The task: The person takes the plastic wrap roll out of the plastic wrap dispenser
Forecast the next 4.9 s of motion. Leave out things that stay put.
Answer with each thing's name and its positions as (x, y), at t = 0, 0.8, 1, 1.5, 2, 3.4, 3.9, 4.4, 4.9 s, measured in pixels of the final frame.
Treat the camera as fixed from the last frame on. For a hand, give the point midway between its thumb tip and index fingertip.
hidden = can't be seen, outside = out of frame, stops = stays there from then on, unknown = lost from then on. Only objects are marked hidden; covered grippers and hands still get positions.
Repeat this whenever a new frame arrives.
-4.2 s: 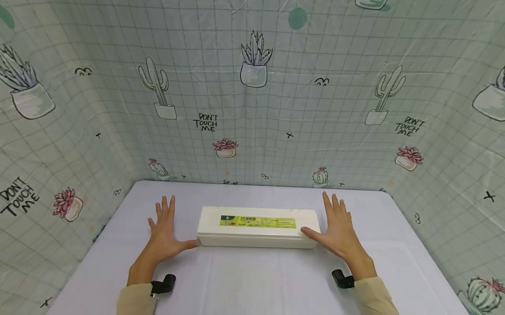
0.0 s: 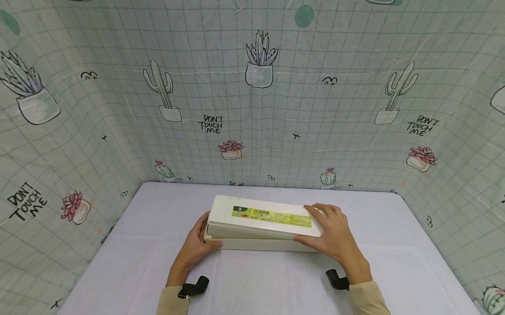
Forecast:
white dispenser lid with green label: (271, 218) (292, 206) (298, 204) (312, 201) (320, 199) (343, 200) (351, 205) (363, 211) (372, 214)
right hand: (301, 222) (320, 215) (325, 213) (339, 212) (348, 211) (368, 214) (376, 220) (388, 228) (397, 231)

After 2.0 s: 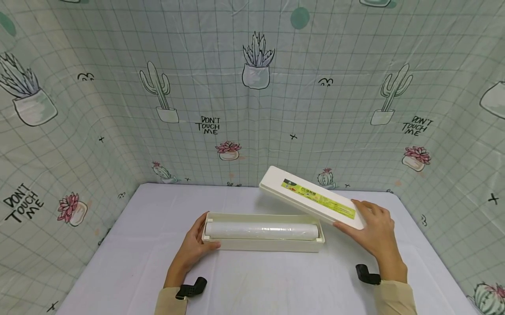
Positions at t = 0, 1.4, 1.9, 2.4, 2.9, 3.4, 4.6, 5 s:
white dispenser lid with green label: (317, 199) (339, 200) (348, 205) (360, 211) (368, 213) (381, 215) (394, 224) (394, 226)
right hand: (345, 211) (365, 214) (373, 220) (385, 228) (393, 230) (404, 232) (414, 241) (412, 243)

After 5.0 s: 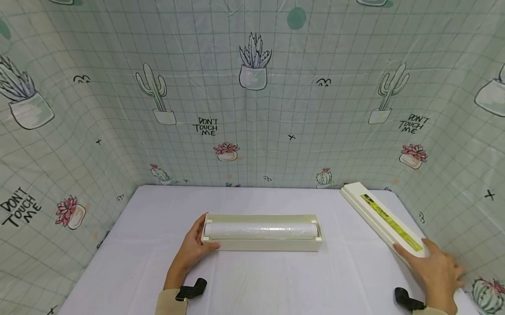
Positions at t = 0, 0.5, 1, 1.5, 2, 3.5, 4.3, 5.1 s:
right hand: (410, 240) (409, 241) (409, 241) (406, 230) (380, 217) (295, 216) (288, 224) (282, 226)

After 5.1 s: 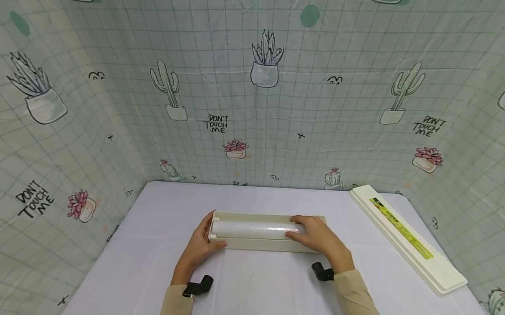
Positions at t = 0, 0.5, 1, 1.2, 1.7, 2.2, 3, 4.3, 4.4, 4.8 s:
plastic wrap roll: (268, 230) (268, 230) (268, 230) (268, 230) (268, 229) (269, 229) (272, 226) (281, 211) (283, 210) (290, 206)
right hand: (289, 225) (292, 229) (292, 228) (292, 228) (292, 228) (294, 227) (297, 224) (308, 215) (311, 215) (317, 213)

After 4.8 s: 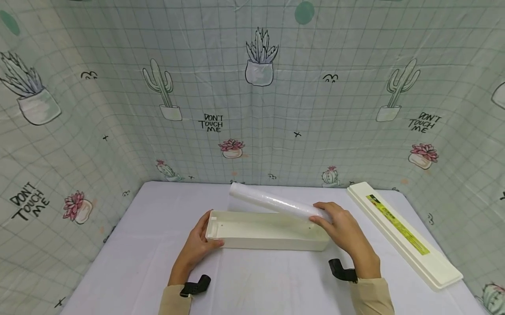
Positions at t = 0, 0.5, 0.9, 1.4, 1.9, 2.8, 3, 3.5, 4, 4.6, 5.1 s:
plastic wrap roll: (286, 205) (294, 202) (301, 200) (307, 200) (313, 200) (324, 202) (327, 202) (330, 204) (333, 207) (335, 210) (336, 212)
right hand: (314, 211) (321, 209) (329, 208) (334, 209) (339, 209) (350, 212) (352, 212) (354, 214) (357, 216) (358, 219) (358, 221)

